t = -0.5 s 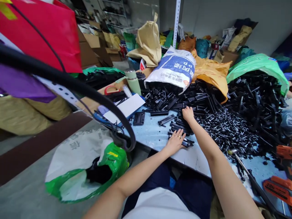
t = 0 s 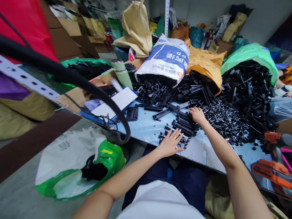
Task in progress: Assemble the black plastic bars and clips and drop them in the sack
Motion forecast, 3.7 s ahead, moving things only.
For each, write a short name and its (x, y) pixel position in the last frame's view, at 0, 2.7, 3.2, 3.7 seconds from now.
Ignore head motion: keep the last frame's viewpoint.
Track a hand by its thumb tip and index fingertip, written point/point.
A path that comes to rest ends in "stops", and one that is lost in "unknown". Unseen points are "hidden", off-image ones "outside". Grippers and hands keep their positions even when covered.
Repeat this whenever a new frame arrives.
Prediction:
left hand: (183, 147)/(183, 133) (194, 121)/(185, 111) (193, 121)/(185, 111) (195, 131)/(188, 117)

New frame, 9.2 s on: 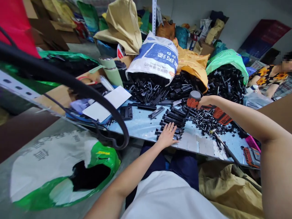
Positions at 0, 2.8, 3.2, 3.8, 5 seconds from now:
bunch of assembled black bars: (172, 123) (172, 123) (172, 123) (172, 123) (107, 143)
left hand: (179, 141)/(176, 126) (176, 143)/(174, 129) (160, 136)/(158, 135) (174, 140)/(173, 141) (73, 144)/(98, 141)

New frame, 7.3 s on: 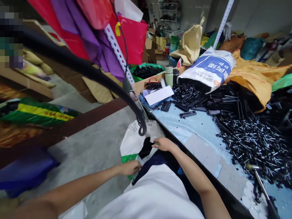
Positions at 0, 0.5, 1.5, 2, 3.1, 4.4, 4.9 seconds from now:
white and green sack: (139, 146) (152, 135) stops
black plastic bar assembly: hidden hidden (193, 131) (192, 127) (204, 148) (197, 151) (199, 147)
black plastic clip: hidden hidden hidden (181, 135) (195, 141) hidden hidden
left hand: (138, 170)/(139, 173) (182, 107)/(179, 101) (192, 135)/(195, 133) (183, 135)/(182, 132) (198, 143)/(202, 139) (195, 151)/(202, 146) (209, 145)/(207, 147)
right hand: (153, 147)/(153, 144) (186, 148)/(185, 152) (199, 144)/(199, 142) (190, 130)/(193, 126) (205, 143)/(202, 136) (264, 134)/(263, 125) (208, 160)/(211, 156)

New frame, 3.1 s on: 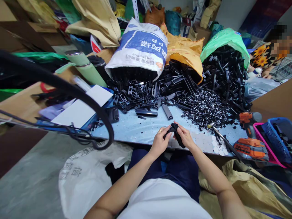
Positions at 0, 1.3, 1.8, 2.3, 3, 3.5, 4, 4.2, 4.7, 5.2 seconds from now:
black plastic bar assembly: (177, 134) (172, 138) (173, 137) (170, 138) (169, 137) (169, 138) (169, 139) (174, 135) stops
black plastic clip: (167, 132) hidden hidden hidden hidden hidden hidden hidden (168, 140) (168, 140)
thin black plastic arm: hidden hidden (200, 138) (197, 143) (193, 143) (194, 144) (196, 142) (196, 141) (194, 139) (194, 139)
left hand: (170, 133)/(172, 126) (171, 139)/(175, 131) (180, 129)/(179, 130) (177, 139)/(179, 135) (179, 152)/(178, 136) (178, 153)/(178, 137) (179, 146)/(176, 138) (184, 139)/(182, 131) (170, 119)/(170, 119) (166, 128)/(163, 131)
right hand: (176, 129)/(171, 122) (210, 96)/(208, 90) (184, 140)/(185, 135) (185, 147)/(187, 143) (181, 148)/(184, 145) (181, 149)/(184, 146) (181, 143)/(184, 141) (186, 142)/(189, 140) (193, 122)/(192, 121) (187, 131)/(187, 132)

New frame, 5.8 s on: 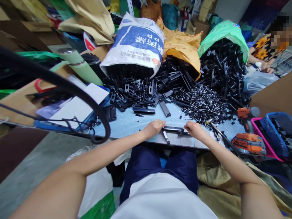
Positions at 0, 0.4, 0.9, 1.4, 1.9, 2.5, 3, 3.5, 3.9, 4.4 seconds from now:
black plastic bar assembly: (173, 130) (174, 130) (175, 131) (172, 130) (173, 130) (181, 137) (181, 166) (166, 121) (171, 108) (171, 108)
flat black plastic bar: hidden hidden hidden hidden hidden hidden hidden (171, 106) (179, 118) (179, 131)
left hand: (163, 126)/(165, 124) (179, 137)/(179, 127) (182, 138)/(180, 130) (169, 136)/(166, 139) (167, 135)/(164, 138) (179, 137)/(173, 132) (169, 168)/(182, 145) (171, 126)/(173, 118) (145, 103)/(145, 102) (163, 125)/(168, 126)
right hand: (185, 127)/(185, 129) (185, 127)/(184, 129) (185, 137)/(182, 131) (166, 133)/(161, 126) (166, 131)/(162, 125) (188, 139)/(195, 138) (179, 139)/(169, 133) (172, 107)/(171, 102) (181, 122)/(180, 117) (176, 135)/(174, 127)

